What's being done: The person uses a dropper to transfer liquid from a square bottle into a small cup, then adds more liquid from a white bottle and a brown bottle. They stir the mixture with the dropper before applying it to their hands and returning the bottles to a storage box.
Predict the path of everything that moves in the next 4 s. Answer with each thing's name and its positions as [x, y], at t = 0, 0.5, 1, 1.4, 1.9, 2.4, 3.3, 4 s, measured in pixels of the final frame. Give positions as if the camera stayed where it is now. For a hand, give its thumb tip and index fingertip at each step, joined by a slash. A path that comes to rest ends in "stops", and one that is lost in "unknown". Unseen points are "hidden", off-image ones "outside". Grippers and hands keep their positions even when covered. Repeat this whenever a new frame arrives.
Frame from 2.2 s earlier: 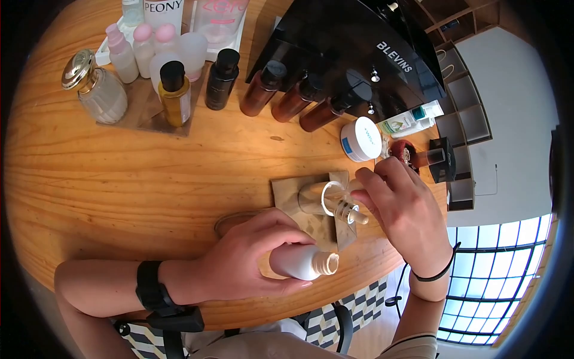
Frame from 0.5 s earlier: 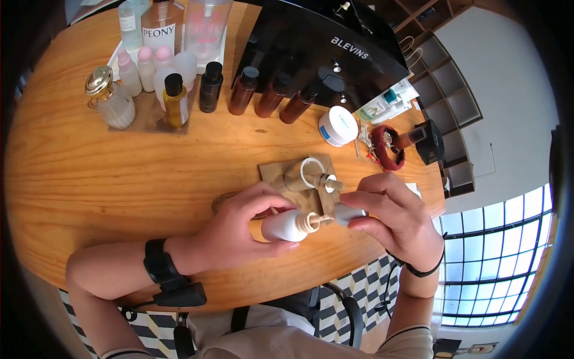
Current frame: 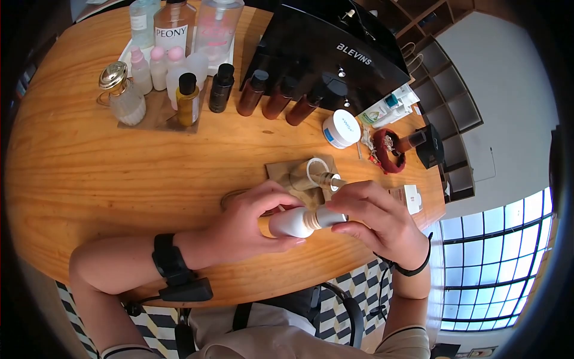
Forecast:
white bottle: [292, 223] [291, 224] [289, 222] [289, 223] [288, 224] [282, 238] [294, 247] [302, 222]
silver dropper cap: [330, 216] [317, 220] [321, 217] [316, 220] [317, 214] [317, 221] [326, 231] [343, 200]
left hand: [299, 241]/[299, 209] [299, 244]/[300, 210] [297, 241]/[299, 207] [297, 242]/[299, 210] [295, 242]/[296, 210] [279, 221]/[300, 237] [306, 246]/[308, 242] [307, 228]/[312, 204]
right hand: [335, 232]/[333, 205] [340, 235]/[324, 218] [328, 232]/[320, 207] [335, 234]/[322, 220] [322, 232]/[320, 198] [310, 198]/[313, 186] [322, 201]/[306, 182] [330, 218]/[329, 192]

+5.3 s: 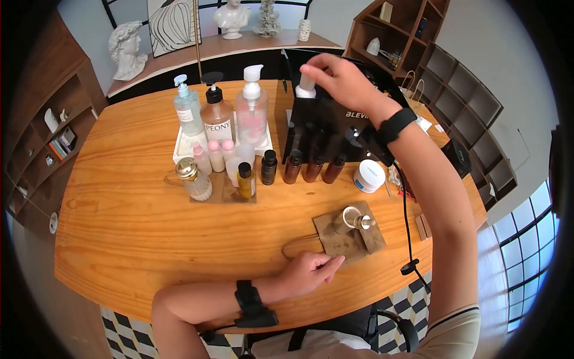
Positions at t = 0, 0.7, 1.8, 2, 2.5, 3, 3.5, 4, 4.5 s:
small dark brown square bottle: hidden hidden [347, 223] [340, 233] [342, 241] [342, 236] [342, 233] stops
small gold dropper cap: hidden [349, 77] [361, 207] [355, 223] [366, 238] [361, 231] [361, 227] [366, 225] [379, 214]
left hand: [341, 260]/[324, 281] [341, 260]/[323, 281] [350, 253]/[336, 207] [346, 245]/[331, 213] [345, 255]/[345, 232] [345, 250]/[345, 227] [345, 246]/[346, 222] stops
right hand: [303, 72]/[311, 68] [349, 71]/[352, 68] [365, 206]/[369, 196] [359, 221]/[362, 214] [372, 239]/[372, 223] [365, 238]/[362, 223] [368, 228]/[367, 218] [370, 226]/[368, 213] [384, 213]/[380, 204]

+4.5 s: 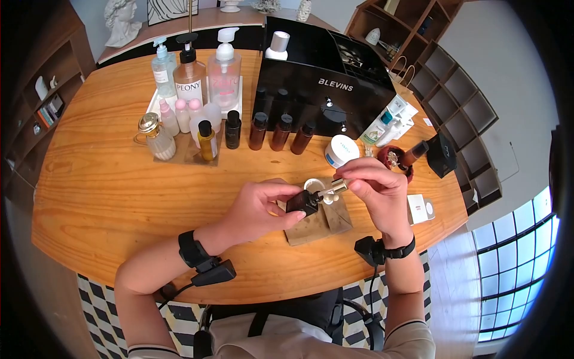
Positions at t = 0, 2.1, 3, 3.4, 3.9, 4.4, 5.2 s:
small dark brown square bottle: [302, 202] [289, 228] stops
small gold dropper cap: [339, 186] [322, 178] [318, 176] [314, 176] [311, 177] [316, 174] [312, 177]
left hand: [300, 217]/[306, 192] [284, 239]/[294, 219] stops
right hand: [345, 185]/[341, 174] [323, 172]/[327, 169] [318, 185]/[327, 173] [315, 185]/[323, 173] stops

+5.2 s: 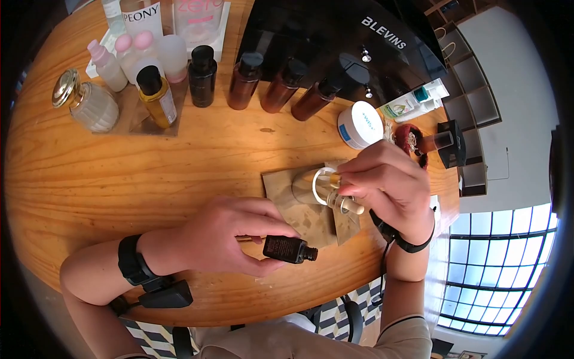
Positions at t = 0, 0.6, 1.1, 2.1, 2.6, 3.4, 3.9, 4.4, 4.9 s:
small gold dropper cap: [335, 180] [330, 177] [326, 177] [342, 175] [356, 171] [346, 175] [340, 175] [347, 173] [339, 178]
right hand: [341, 196]/[350, 181] [336, 193]/[345, 180] [333, 192]/[339, 181] [347, 189]/[354, 178] [361, 185]/[370, 177] [350, 189]/[364, 182] [346, 190]/[357, 182] [354, 187]/[361, 182] [351, 192]/[355, 185]

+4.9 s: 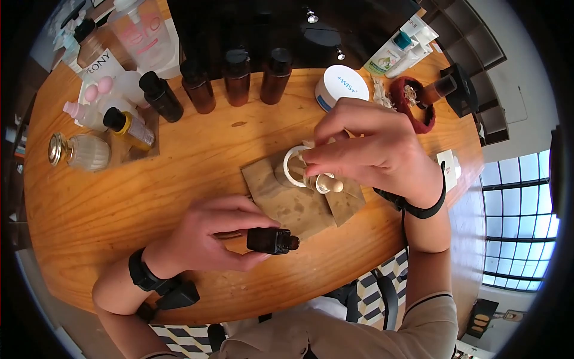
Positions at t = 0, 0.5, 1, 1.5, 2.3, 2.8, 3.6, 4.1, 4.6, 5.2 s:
small gold dropper cap: [301, 157] [292, 165] [293, 164] [300, 161] [318, 157] [315, 155] [306, 156] [311, 152] [304, 152] [306, 154]
right hand: [321, 170]/[320, 162] [320, 174]/[308, 162] [321, 175]/[311, 165] [327, 174]/[317, 162] [333, 169]/[336, 146] [324, 165]/[322, 140] [313, 172]/[309, 147] [317, 165]/[319, 138] [312, 170]/[312, 145] [312, 171]/[311, 148]

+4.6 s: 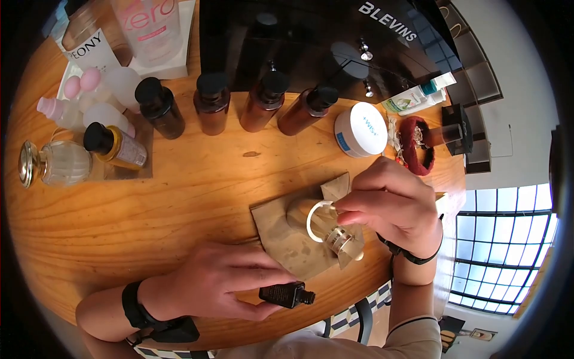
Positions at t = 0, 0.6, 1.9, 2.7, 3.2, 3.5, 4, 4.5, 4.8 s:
small gold dropper cap: [335, 212] [336, 214] [336, 215] [327, 219] [338, 219] [340, 220] [356, 228] [353, 220] [355, 218]
right hand: [339, 230]/[346, 207] [338, 230]/[345, 211] [341, 230]/[346, 206] [341, 239]/[347, 217] [350, 242]/[349, 216] [351, 240]/[352, 215] [355, 251]/[365, 226] [352, 244]/[363, 218] [354, 244]/[364, 216]

